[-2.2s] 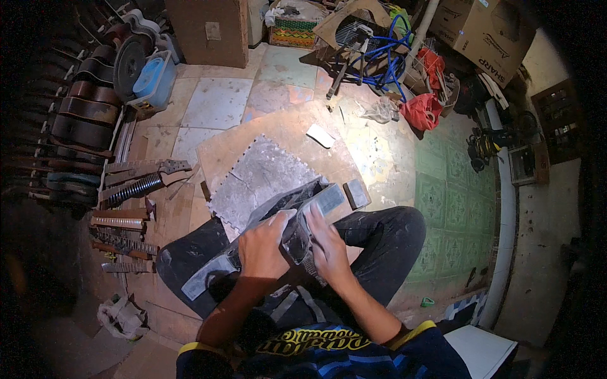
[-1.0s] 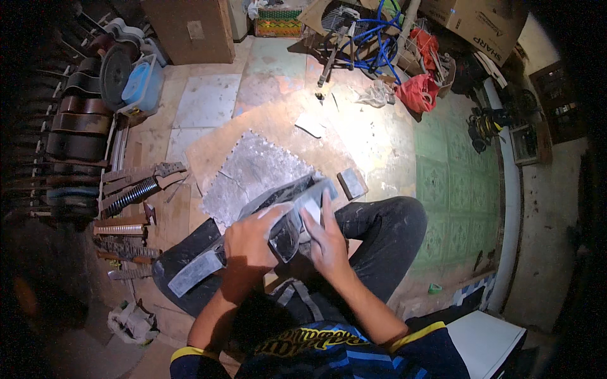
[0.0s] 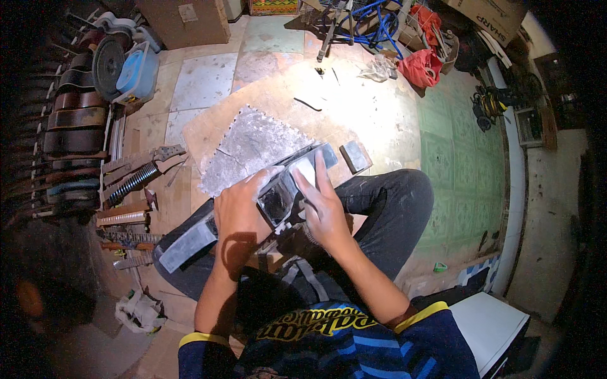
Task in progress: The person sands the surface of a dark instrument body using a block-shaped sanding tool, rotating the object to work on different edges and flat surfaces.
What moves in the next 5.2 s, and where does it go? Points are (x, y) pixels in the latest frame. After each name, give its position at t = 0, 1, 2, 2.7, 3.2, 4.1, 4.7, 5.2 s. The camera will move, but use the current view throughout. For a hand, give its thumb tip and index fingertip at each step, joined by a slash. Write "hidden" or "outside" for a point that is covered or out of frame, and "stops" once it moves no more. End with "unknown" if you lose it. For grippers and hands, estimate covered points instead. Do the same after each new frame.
white sanding pad: (303, 173) (299, 192) (312, 236) (323, 210) (327, 202) (323, 212) (312, 226) (309, 221)
left hand: (274, 203)/(275, 170) (278, 215)/(279, 182) (294, 224)/(303, 182) (299, 213)/(310, 177) (300, 217)/(308, 189) (289, 213)/(298, 180) (293, 204)/(289, 176) (286, 201)/(286, 174)
right hand: (312, 201)/(292, 168) (306, 214)/(290, 181) (333, 254)/(308, 235) (337, 231)/(318, 206) (339, 224)/(322, 202) (327, 238)/(315, 209) (319, 251)/(305, 210) (320, 247)/(300, 209)

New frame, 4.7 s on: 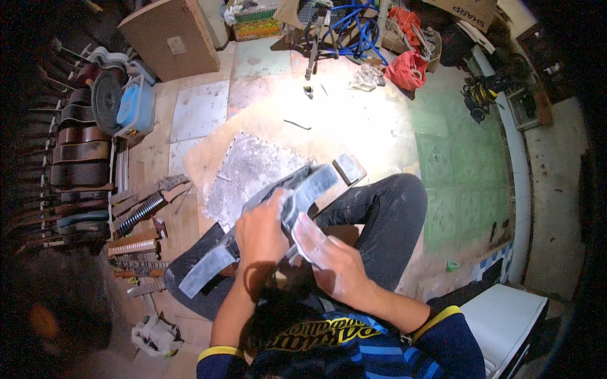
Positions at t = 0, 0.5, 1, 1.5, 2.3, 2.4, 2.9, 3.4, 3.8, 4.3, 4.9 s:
dark guitar body: (266, 223) (263, 220) (263, 220) (264, 219) (265, 214) (263, 215) (260, 221) (252, 227) (249, 227) (253, 228) (254, 228)
white sanding pad: (305, 239) (301, 235) (295, 222) (288, 214) (293, 205) (305, 218) (282, 228) (260, 242) (257, 238) (256, 249) (277, 229)
left hand: (289, 221)/(283, 195) (283, 219)/(280, 193) (289, 213)/(283, 194) (298, 210)/(289, 194) (298, 204)/(289, 192) (291, 207)/(281, 193) (269, 222)/(265, 200) (259, 231)/(251, 211) stops
right hand: (315, 262)/(296, 224) (316, 258)/(291, 224) (318, 251)/(290, 218) (318, 249)/(290, 215) (320, 236)/(292, 200) (317, 237)/(295, 203) (294, 241)/(273, 212) (276, 247)/(252, 225) (275, 257)/(250, 238) (278, 260)/(259, 246) (276, 245)/(266, 228)

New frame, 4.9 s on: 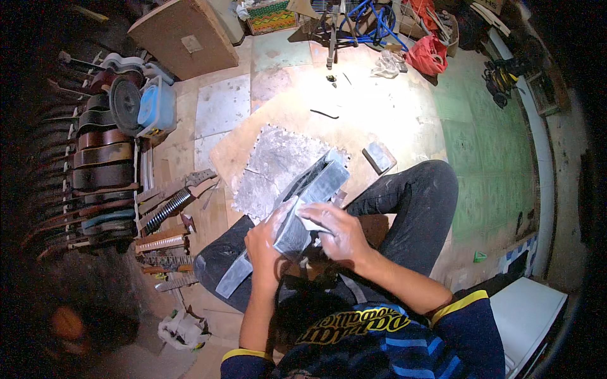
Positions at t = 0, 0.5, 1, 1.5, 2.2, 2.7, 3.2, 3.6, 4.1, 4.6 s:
white sanding pad: (311, 220) (311, 220) (307, 214) (309, 224) (299, 236) (305, 223) (312, 206) (320, 194) (302, 229) (328, 165)
right hand: (310, 237)/(300, 219) (315, 236)/(299, 219) (321, 231)/(298, 211) (321, 238)/(299, 217) (312, 244)/(291, 220) (321, 236)/(298, 209) (330, 228)/(306, 200) (328, 224)/(312, 194) (310, 241)/(293, 219) (350, 183)/(335, 157)

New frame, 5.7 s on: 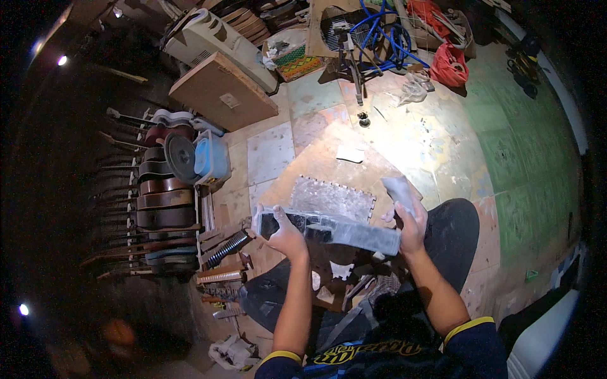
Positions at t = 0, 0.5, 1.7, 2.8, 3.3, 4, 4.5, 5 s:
dark guitar body: (327, 230) (334, 214) (266, 261) (286, 288) (289, 294) (289, 292) (288, 288) (285, 287)
white sanding pad: (397, 192) (416, 175) (361, 209) (320, 262) (320, 273) (340, 254) (328, 252) (311, 266)
left hand: (276, 206)/(260, 209) (290, 216)/(278, 206) (257, 246)/(238, 251) (311, 293)/(286, 276) (310, 308)/(300, 281) (306, 307)/(299, 281) (302, 296)/(292, 281) (294, 295)/(285, 280)
right hand: (395, 204)/(393, 189) (422, 186)/(412, 179) (359, 217)/(358, 204) (340, 276)/(317, 254) (342, 279)/(322, 259) (349, 282)/(334, 263) (341, 282)/(317, 253) (318, 294)/(305, 269)

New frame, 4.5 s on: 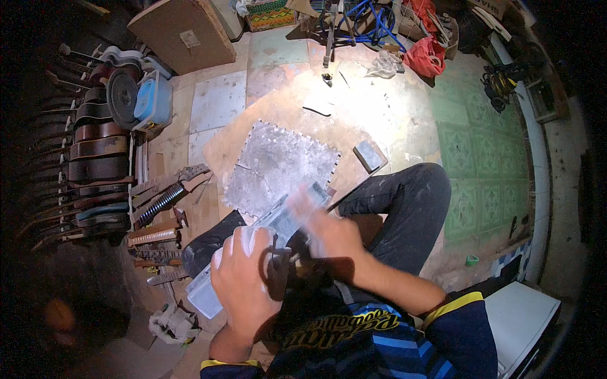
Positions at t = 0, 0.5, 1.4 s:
white sanding pad: (301, 203) (283, 218) (300, 221)
right hand: (312, 239)/(290, 203) (291, 253)/(275, 222) (308, 233)/(297, 205)

